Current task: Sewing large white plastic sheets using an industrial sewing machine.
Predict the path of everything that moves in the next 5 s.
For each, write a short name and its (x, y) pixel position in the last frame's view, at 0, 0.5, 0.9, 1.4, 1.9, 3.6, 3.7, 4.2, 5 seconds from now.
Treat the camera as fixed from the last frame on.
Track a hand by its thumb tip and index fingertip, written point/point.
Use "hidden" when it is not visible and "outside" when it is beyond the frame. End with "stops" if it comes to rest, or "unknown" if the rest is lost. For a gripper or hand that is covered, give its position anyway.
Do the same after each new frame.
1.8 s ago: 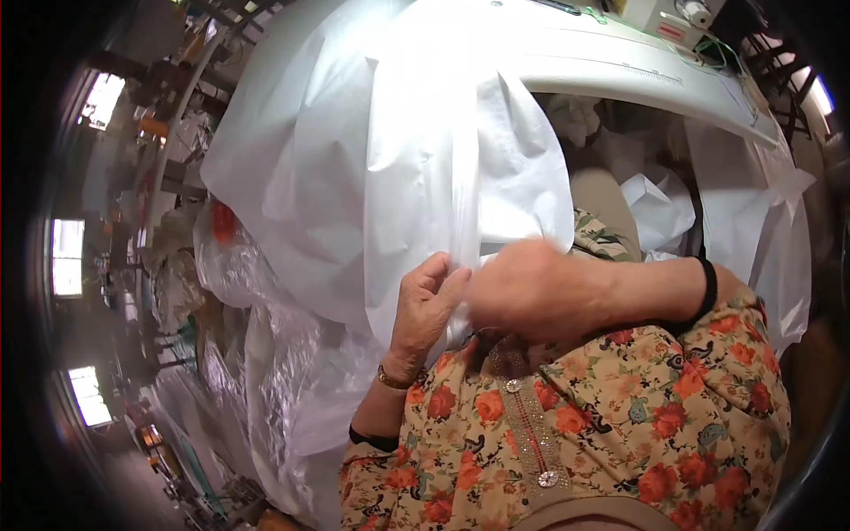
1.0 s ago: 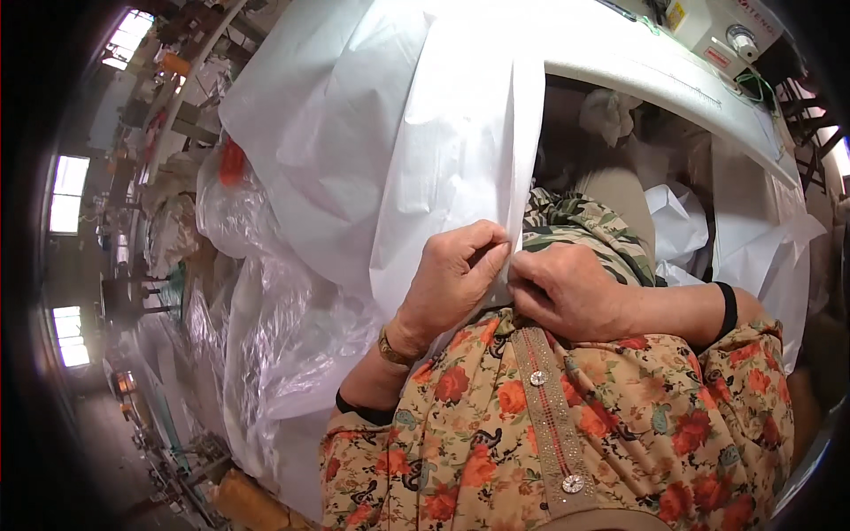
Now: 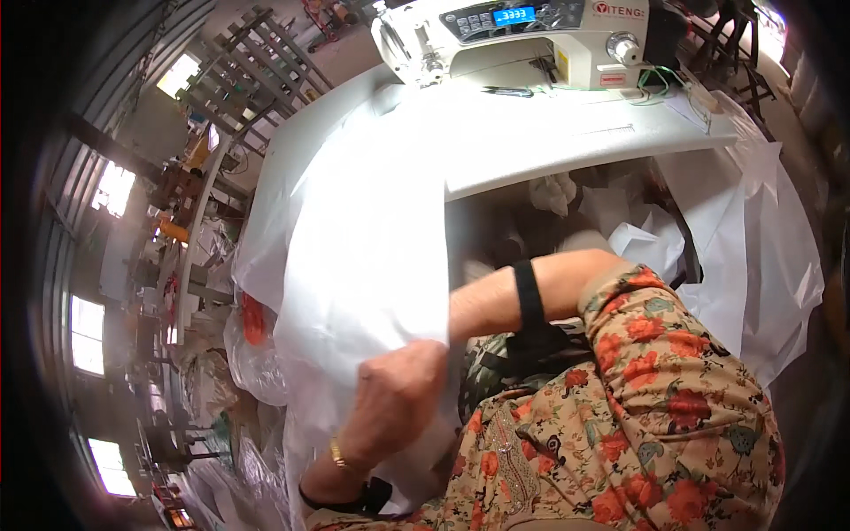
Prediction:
large white plastic sheet: (356, 232) (355, 258) (362, 254) (364, 243) (356, 230) (357, 223) (356, 220) (360, 224) (361, 244)
left hand: (440, 361)/(436, 363) (493, 359)/(489, 354) (517, 351)/(512, 349) (518, 351)/(512, 346) (495, 298)/(489, 297) (502, 293)/(493, 297) (490, 275)/(480, 280) (487, 248)/(480, 253) (444, 288)/(440, 281)
right hand: (394, 326)/(379, 306) (452, 139)/(461, 138) (447, 122)/(450, 123) (470, 173)/(471, 162) (449, 156)/(452, 153) (459, 167)/(462, 166) (456, 158)/(457, 159) (455, 147)/(461, 143) (462, 327)/(453, 319)

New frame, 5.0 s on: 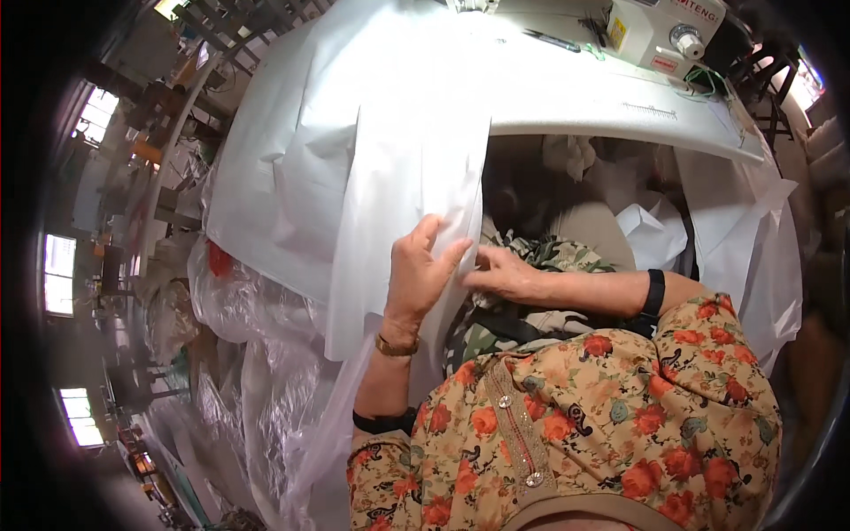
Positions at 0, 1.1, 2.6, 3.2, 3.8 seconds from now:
large white plastic sheet: (359, 173) (369, 156) (365, 208) (371, 224) (378, 228)
left hand: (452, 235)/(447, 227) (351, 152)/(325, 156) (406, 274)/(402, 253) (419, 272)/(405, 265) (450, 308)/(454, 309)
right hand: (463, 281)/(450, 271) (424, 167)/(427, 173) (473, 247)/(458, 226) (473, 355)/(480, 344) (470, 388)/(471, 374)

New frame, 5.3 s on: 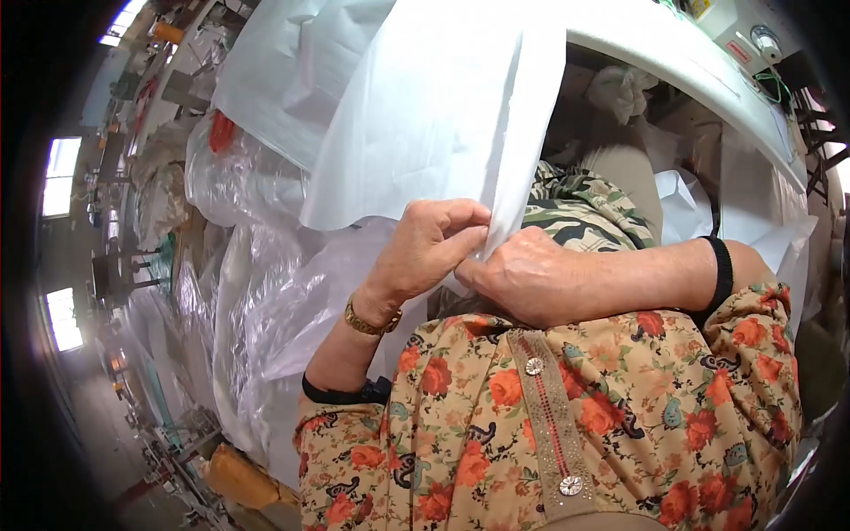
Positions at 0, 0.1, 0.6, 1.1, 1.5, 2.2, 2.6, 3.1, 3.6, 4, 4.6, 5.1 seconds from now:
large white plastic sheet: (392, 113) (396, 102) (403, 35) (395, 49) (393, 50) (393, 60) (393, 59) (396, 44) (395, 24) (397, 17) outside outside
left hand: (480, 233)/(487, 230) (480, 232)/(485, 232) (443, 226)/(443, 221) (503, 255)/(492, 257) (516, 261)/(507, 268) (553, 256)/(548, 265) (564, 262)/(551, 269) (566, 264)/(554, 268) (571, 241)/(559, 241) (577, 227)/(564, 226) (551, 179)/(536, 183) (574, 122)/(562, 126)
right hand: (496, 294)/(491, 281) (492, 294)/(488, 283) (527, 102)/(530, 84) (477, 133)/(465, 121) outside outside outside outside outside (565, 11)/(566, 7) (536, 2)/(534, 1) outside

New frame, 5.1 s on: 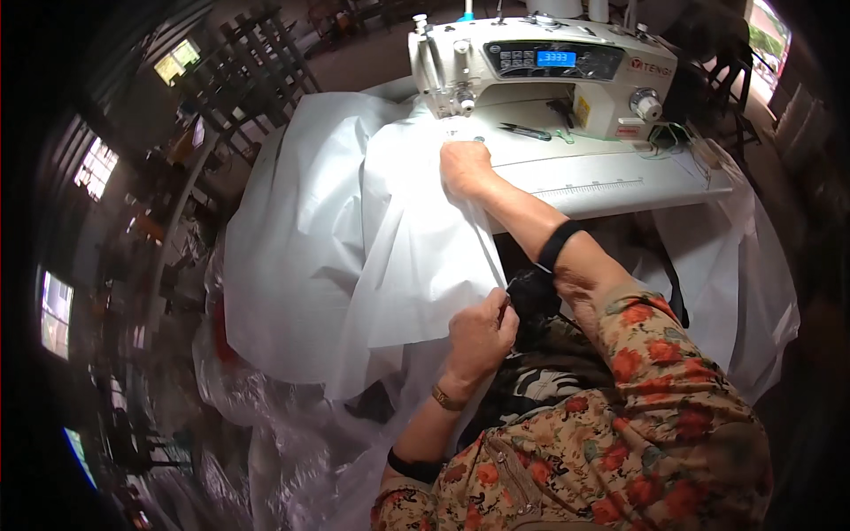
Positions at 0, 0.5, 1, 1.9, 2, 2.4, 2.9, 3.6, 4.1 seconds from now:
large white plastic sheet: (356, 239) (353, 247) (356, 258) (361, 254) (358, 250) (360, 242) (358, 243) (362, 238) (350, 252)
left hand: (510, 305)/(503, 310) (513, 304)/(504, 312) (510, 316)/(504, 325) (516, 316)/(507, 324) (512, 311)/(504, 319) (493, 265)/(484, 273) (496, 288)/(493, 293) (386, 333)/(380, 323) (377, 312)/(376, 303)
right hand: (453, 169)/(453, 169) (464, 150)/(466, 150) (464, 195)/(479, 200) (475, 220)/(478, 218) (471, 217)/(475, 216) (459, 188)/(459, 189) (475, 196)/(474, 194) (483, 194)/(484, 190) (480, 195)/(481, 187)

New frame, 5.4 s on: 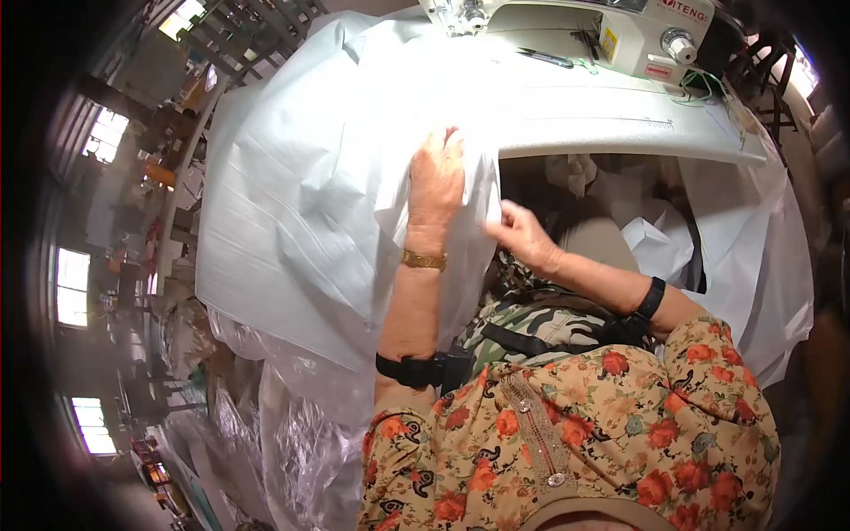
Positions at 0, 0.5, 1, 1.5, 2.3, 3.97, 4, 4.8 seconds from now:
large white plastic sheet: (345, 199) (350, 190) (353, 194) (351, 196) (352, 206) (345, 193) (342, 192) (345, 221)
left hand: (463, 138)/(462, 134) (470, 157)/(459, 156) (460, 159)/(462, 165) (477, 179)/(476, 185) (492, 185)/(489, 194) (476, 199)/(474, 201) (477, 199)/(476, 201) (492, 212)/(478, 209)
right hand: (485, 219)/(482, 216) (495, 259)/(495, 278) (492, 229)/(497, 209) (479, 238)/(485, 251) (512, 237)/(535, 233) (489, 187)/(507, 199) (489, 174)/(506, 188) (494, 191)/(486, 188)

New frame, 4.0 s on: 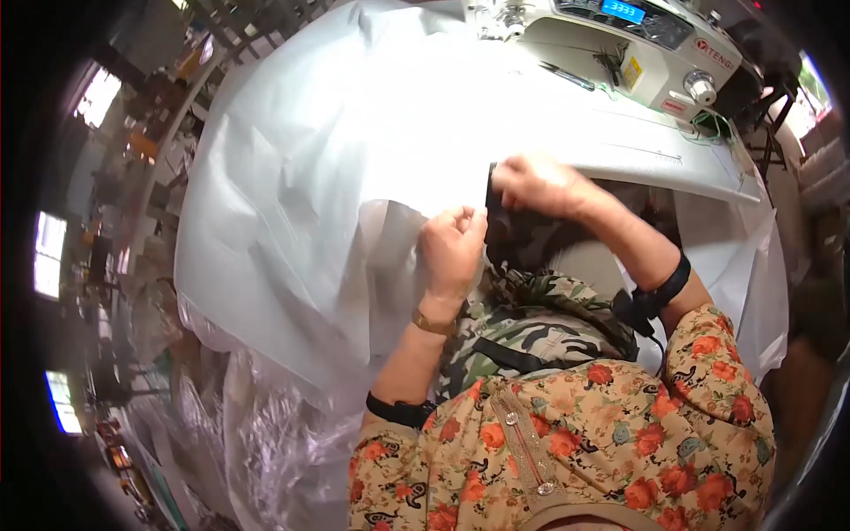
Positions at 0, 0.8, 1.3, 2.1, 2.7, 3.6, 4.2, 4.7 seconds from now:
large white plastic sheet: (335, 192) (334, 224) (324, 217) (338, 188) (338, 186) (339, 181) (333, 161) (333, 152)
left hand: (477, 214)/(475, 216) (492, 229)/(477, 224) (473, 224)/(463, 194) (498, 216)/(492, 193) (511, 209)/(509, 182) (500, 179)/(497, 171) (486, 162)/(479, 153) (464, 151)/(459, 137)
right hand: (492, 189)/(506, 204) (495, 207)/(487, 203) (484, 205)/(482, 200) (479, 88)/(485, 86) (491, 107)/(494, 107) (490, 115)/(496, 107) (491, 114)/(481, 108) (482, 114)/(478, 111)

